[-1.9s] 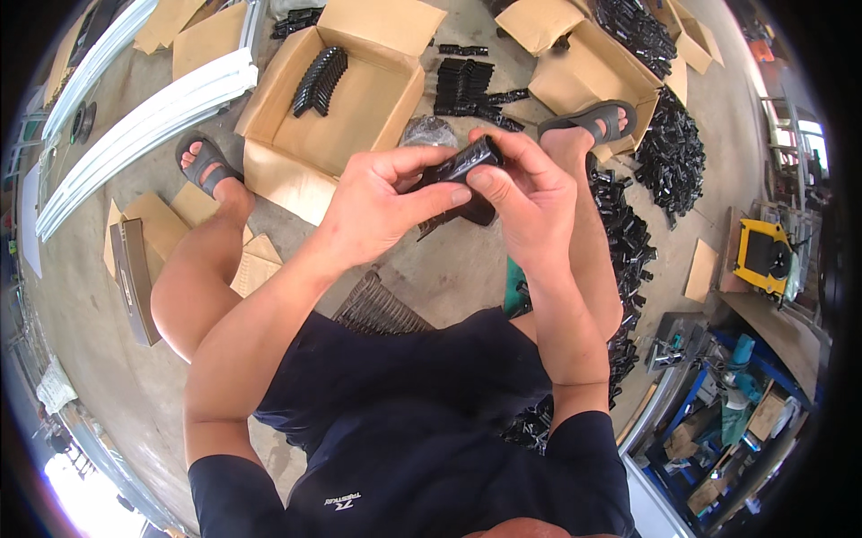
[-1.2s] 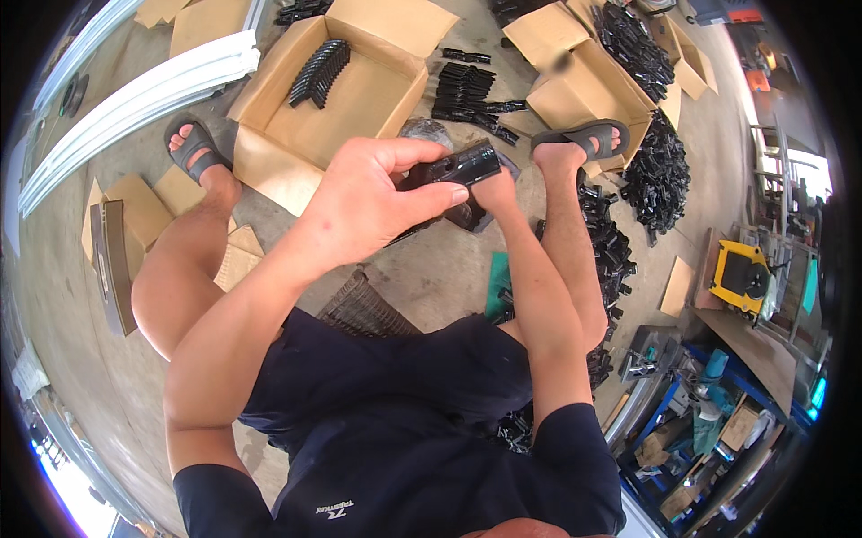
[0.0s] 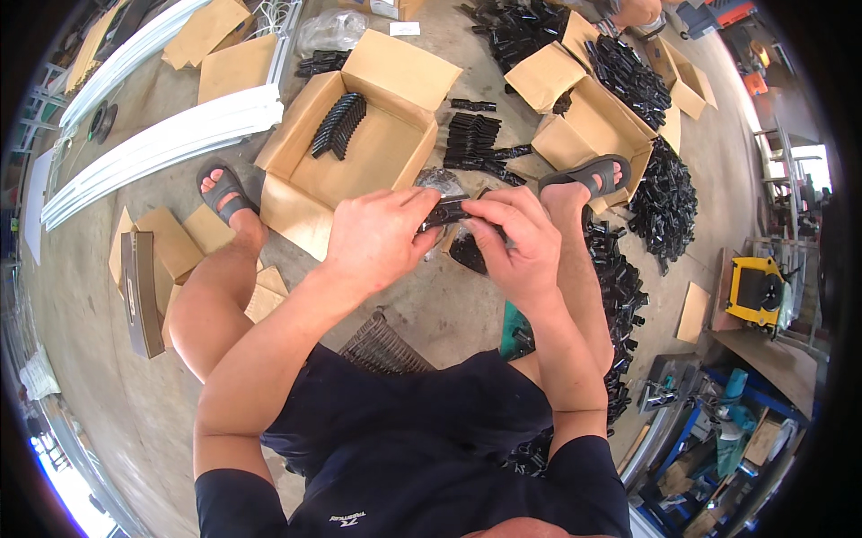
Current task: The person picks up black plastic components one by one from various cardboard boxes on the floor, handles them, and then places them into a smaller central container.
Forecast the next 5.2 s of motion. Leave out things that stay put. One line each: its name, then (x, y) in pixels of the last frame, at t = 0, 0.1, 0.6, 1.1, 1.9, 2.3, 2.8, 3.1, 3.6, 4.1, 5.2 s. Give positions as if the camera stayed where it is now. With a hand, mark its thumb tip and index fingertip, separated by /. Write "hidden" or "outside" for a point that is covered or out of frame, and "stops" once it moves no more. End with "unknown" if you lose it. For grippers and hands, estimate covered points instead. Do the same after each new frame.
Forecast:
black hinged tube connector: (443, 214) (442, 215) (437, 218) (442, 209) (459, 224) (429, 196) (376, 176) (385, 183) (432, 208) (446, 212) (443, 209)
left hand: (430, 232)/(436, 202) (433, 233)/(438, 203) (433, 233)/(431, 211) (448, 232)/(446, 204) (461, 225)/(455, 194) (421, 168)/(418, 158) (362, 149)/(358, 149) (369, 158)/(365, 154) (425, 196)/(414, 179) (441, 203)/(432, 183) (442, 203)/(434, 188)
right hand: (473, 222)/(474, 203) (465, 224)/(466, 206) (454, 229)/(454, 205) (478, 228)/(477, 183) (485, 206)/(483, 179) (440, 212)/(441, 205) (425, 221)/(427, 219) (430, 199)/(427, 192) (457, 211)/(455, 195) (462, 210)/(458, 198) (454, 210)/(455, 206)

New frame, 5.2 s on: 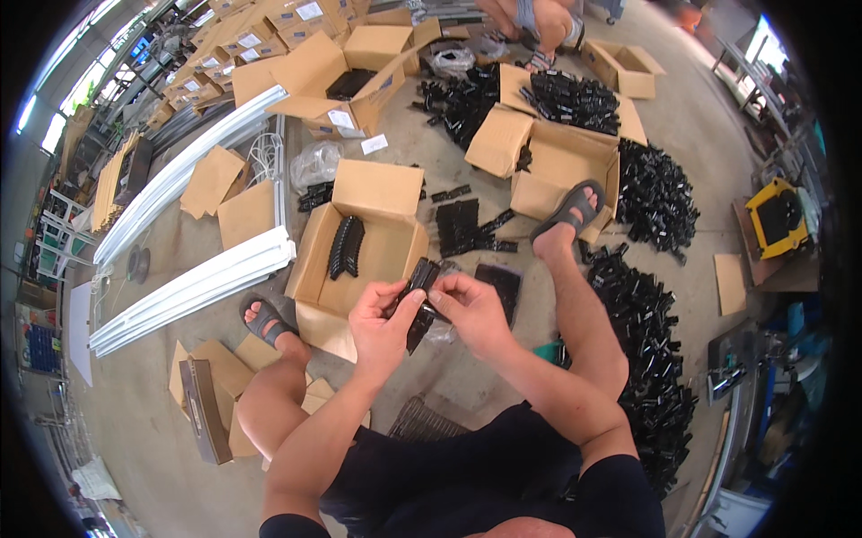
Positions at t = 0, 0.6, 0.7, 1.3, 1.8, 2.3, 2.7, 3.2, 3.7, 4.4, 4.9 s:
black hinged tube connector: (422, 299) (422, 301) (424, 296) (431, 295) (427, 294) (425, 297) (414, 299) (417, 295) (417, 301) (402, 298) (411, 300)
left hand: (416, 295)/(408, 285) (419, 292)/(411, 284) (420, 291)/(412, 283) (422, 289)/(417, 281) (422, 289)/(416, 284) (420, 291)/(415, 283) (411, 294)/(405, 285) (408, 290)/(403, 282) (407, 292)/(402, 284) (394, 290)/(389, 283) (405, 294)/(395, 285)
right hand: (432, 297)/(433, 293) (438, 293)/(437, 291) (438, 290)/(437, 289) (439, 290)/(439, 288) (441, 287)/(441, 284) (438, 292)/(438, 287) (429, 295)/(428, 293) (428, 297)/(429, 292) (428, 297)/(430, 293) (415, 305)/(413, 294) (422, 298)/(421, 291)

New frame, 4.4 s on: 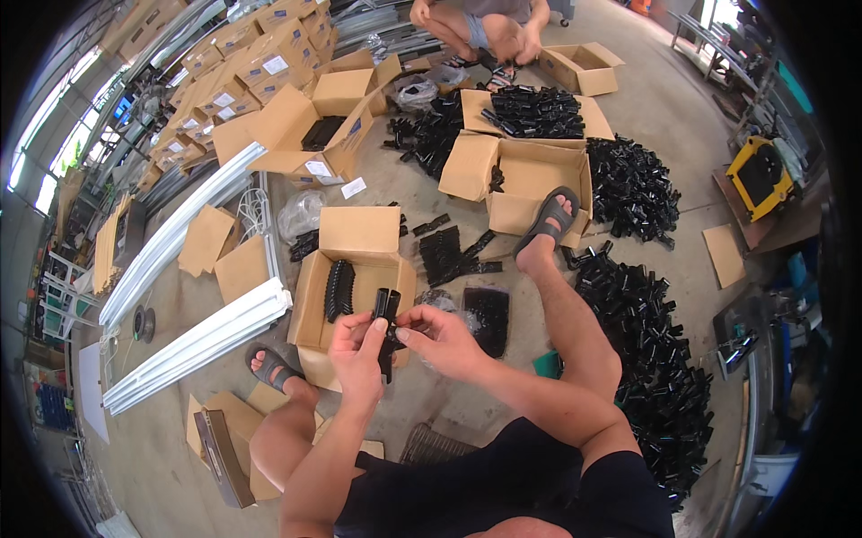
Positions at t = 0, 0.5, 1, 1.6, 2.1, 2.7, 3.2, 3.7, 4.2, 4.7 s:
black hinged tube connector: (388, 330) (397, 330) (391, 323) (419, 322) (401, 323) (403, 334) (408, 333) (421, 328) (372, 317) (323, 323)
left hand: (379, 323)/(374, 318) (390, 326)/(380, 319) (381, 315)/(379, 309) (407, 343)/(405, 305) (399, 333)/(390, 310) (399, 345)/(399, 316) (410, 352)/(385, 293) (427, 348)/(422, 320) (376, 324)/(378, 304) (327, 331)/(318, 315)
right hand: (401, 334)/(399, 325) (408, 327)/(406, 321) (409, 325)/(404, 317) (437, 292)/(423, 299) (414, 346)/(410, 314) (423, 355)/(412, 323) (418, 348)/(409, 320) (424, 330)/(417, 307) (448, 303)/(449, 300) (440, 323)/(443, 321)

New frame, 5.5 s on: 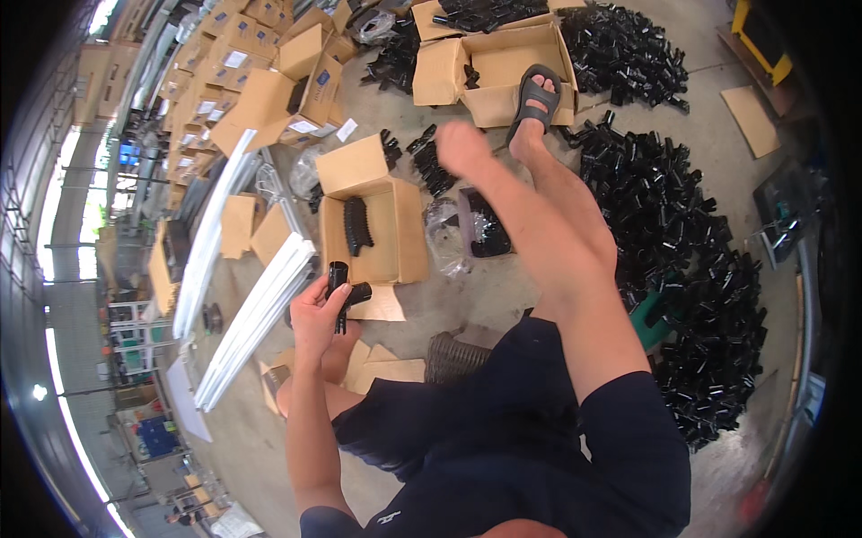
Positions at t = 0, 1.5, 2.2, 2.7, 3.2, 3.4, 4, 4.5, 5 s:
black hinged tube connector: (342, 293) (340, 222) (350, 201) (366, 207) (366, 209) (368, 208) (369, 200) (360, 196) (348, 197)
left hand: (345, 287)/(341, 274) (343, 230)/(337, 218) (355, 208)/(346, 196) (378, 215)/(364, 196) (375, 215)/(362, 213) (371, 215)/(362, 212) (372, 213)/(365, 204) (359, 202)/(354, 189) (340, 192)/(337, 185)
right hand: (445, 146)/(446, 143) (494, 245)/(497, 241) (470, 212)/(473, 209) (370, 201)/(363, 194) (376, 209)/(363, 203) (378, 211)/(363, 203) (381, 196)/(376, 181) (366, 188)/(367, 174) (367, 167)/(367, 163)

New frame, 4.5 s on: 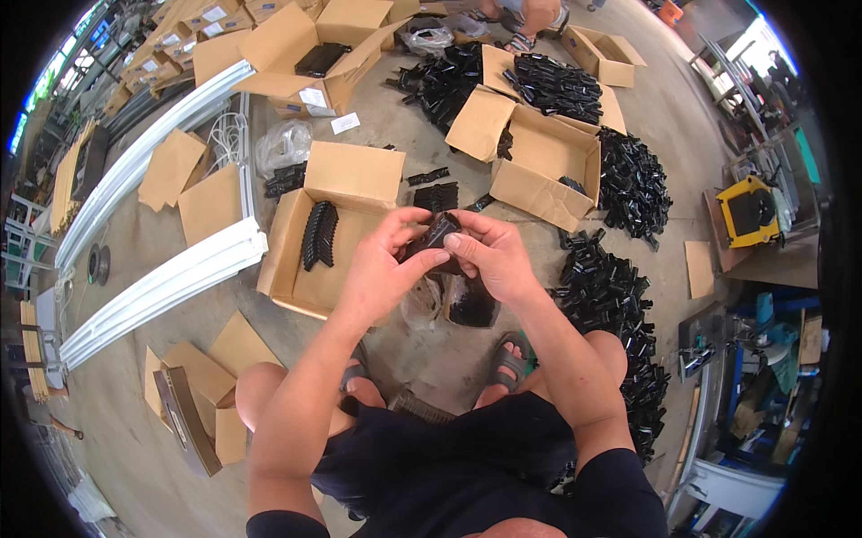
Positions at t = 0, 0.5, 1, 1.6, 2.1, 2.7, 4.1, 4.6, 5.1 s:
black hinged tube connector: (434, 242) (425, 239) (421, 228) (442, 221) stops
left hand: (439, 252)/(431, 230) (421, 229)/(413, 216) (411, 215)/(408, 207) (438, 216)/(428, 209) (436, 217)/(427, 210) (439, 217)/(431, 210) (441, 218)/(436, 209) (439, 223)/(431, 212) (431, 220)/(425, 210)
right hand: (449, 237)/(442, 217) (465, 216)/(457, 208) (464, 213)/(458, 201) (467, 214)/(463, 210) (464, 216)/(459, 212) (467, 214)/(461, 213) (466, 217)/(464, 218) (465, 220)/(463, 219) (454, 225)/(453, 224)

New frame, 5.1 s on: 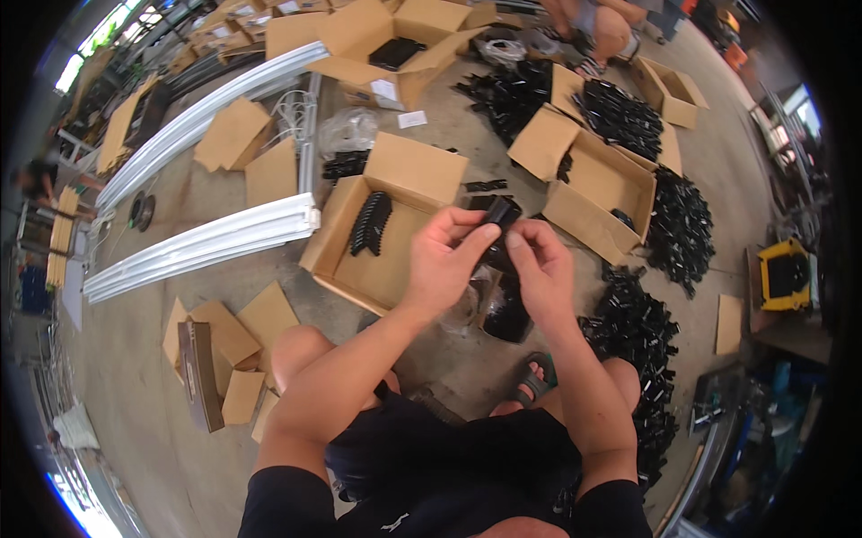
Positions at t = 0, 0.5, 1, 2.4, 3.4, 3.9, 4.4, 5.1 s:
black hinged tube connector: (496, 234) (490, 237) (484, 229) (478, 235) (460, 238) (443, 232) (495, 202) (593, 201)
left hand: (485, 230)/(481, 220) (484, 231)/(480, 222) (482, 226)/(478, 217) (471, 227)/(467, 220) (459, 230)/(454, 220) (441, 219)/(439, 213) (439, 224)/(443, 218) (476, 313)/(476, 291)
right hand: (506, 239)/(505, 238) (504, 238)/(503, 241) (501, 236)/(501, 235) (490, 236)/(491, 236) (477, 240)/(477, 239) (458, 246)/(460, 231) (512, 209)/(510, 197) (625, 211)/(614, 196)

